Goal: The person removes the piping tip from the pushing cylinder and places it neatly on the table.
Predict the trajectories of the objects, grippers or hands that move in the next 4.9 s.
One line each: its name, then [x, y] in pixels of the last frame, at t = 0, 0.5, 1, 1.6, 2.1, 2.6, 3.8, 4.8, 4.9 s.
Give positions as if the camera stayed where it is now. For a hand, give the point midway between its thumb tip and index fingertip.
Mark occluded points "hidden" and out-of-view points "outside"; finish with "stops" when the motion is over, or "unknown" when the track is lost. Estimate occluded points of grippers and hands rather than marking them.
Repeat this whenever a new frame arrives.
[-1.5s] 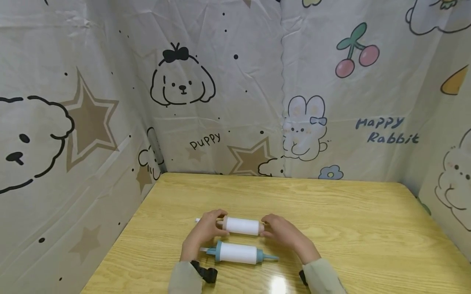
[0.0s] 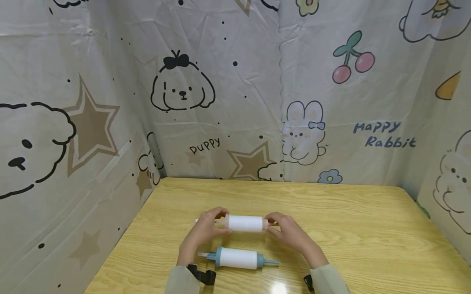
white and pink pushing cylinder: [244, 224] [253, 223] [263, 224] [274, 224] stops
pink screw ring: [266, 225] [275, 224] [286, 225] [297, 226] stops
pink piping tip: [274, 225] [283, 225] [294, 226] [305, 227] [308, 228] hidden hidden [308, 229] [308, 229]
left hand: [231, 220] [239, 219] [249, 219] [259, 220] stops
right hand: [263, 222] [272, 222] [282, 224] [293, 225] [296, 225] [298, 222] [298, 225] [293, 227] [294, 227]

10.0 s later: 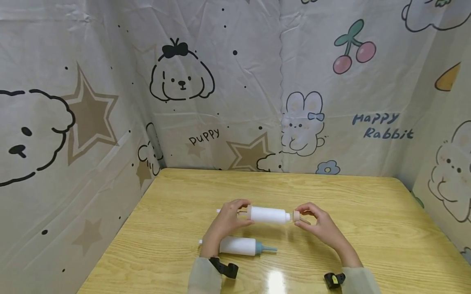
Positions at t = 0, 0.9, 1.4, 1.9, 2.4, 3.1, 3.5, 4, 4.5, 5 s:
white and pink pushing cylinder: [267, 215] [267, 224] stops
pink screw ring: [297, 216] [296, 216] [296, 216] [296, 216] [296, 216] [289, 218] [284, 219] [281, 220] [280, 219] [276, 216]
pink piping tip: [305, 216] [305, 215] [305, 215] hidden hidden hidden hidden hidden hidden [284, 220]
left hand: [252, 211] [252, 219] [252, 221] [252, 220] [253, 214] [265, 212] [272, 215] [278, 219] [278, 218] [274, 215]
right hand: [292, 214] [293, 214] [293, 214] [293, 214] [293, 214] [286, 217] [281, 218] [279, 219] [281, 217] [288, 218]

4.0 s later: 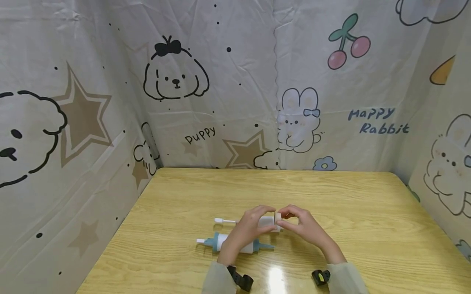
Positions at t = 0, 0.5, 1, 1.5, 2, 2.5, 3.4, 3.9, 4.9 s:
pink screw ring: [277, 217] [277, 216] [273, 213] [274, 214] [276, 219] [277, 219] [281, 215] [284, 214] [306, 216]
pink piping tip: hidden hidden [281, 217] [281, 218] [280, 220] [272, 219] [272, 216] [270, 213] [280, 215]
right hand: [275, 217] [278, 214] [284, 215] [284, 217] [282, 219] [281, 215] [279, 213] [282, 212] [303, 214]

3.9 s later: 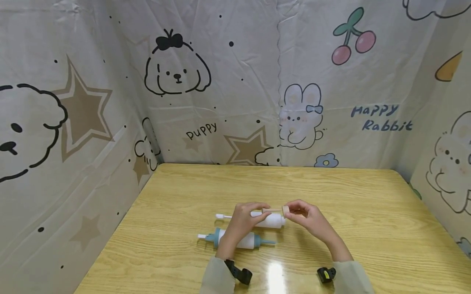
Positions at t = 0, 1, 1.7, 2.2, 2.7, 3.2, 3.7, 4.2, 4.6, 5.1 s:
pink screw ring: [286, 211] [308, 213] [321, 215] [329, 217] [330, 219] [333, 225] stops
pink piping tip: [272, 210] [282, 212] [295, 214] [303, 216] [305, 217] [307, 219] [308, 220] [313, 225] [311, 227] [311, 230]
left hand: [269, 209] [281, 210] [293, 213] [300, 214] [301, 214] [303, 216] [304, 218] [310, 223] [310, 225] [308, 227]
right hand: [284, 209] [304, 211] [318, 213] [326, 215] [325, 216] [328, 224] stops

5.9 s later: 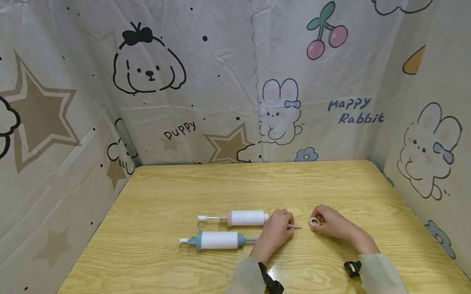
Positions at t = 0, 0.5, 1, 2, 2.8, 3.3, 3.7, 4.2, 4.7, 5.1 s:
white and teal pushing cylinder: [219, 240] [219, 240] [219, 240] [219, 240] [219, 240] [219, 240] [219, 240] [219, 240] [228, 236] [242, 235]
left hand: [289, 224] [289, 224] [292, 219] [266, 209] [221, 222] [207, 230] [205, 234] [205, 236] [212, 233] [225, 231]
right hand: [308, 221] [308, 220] [307, 220] [282, 218] [245, 231] [240, 236] [239, 239] [240, 238] [249, 233] [262, 232]

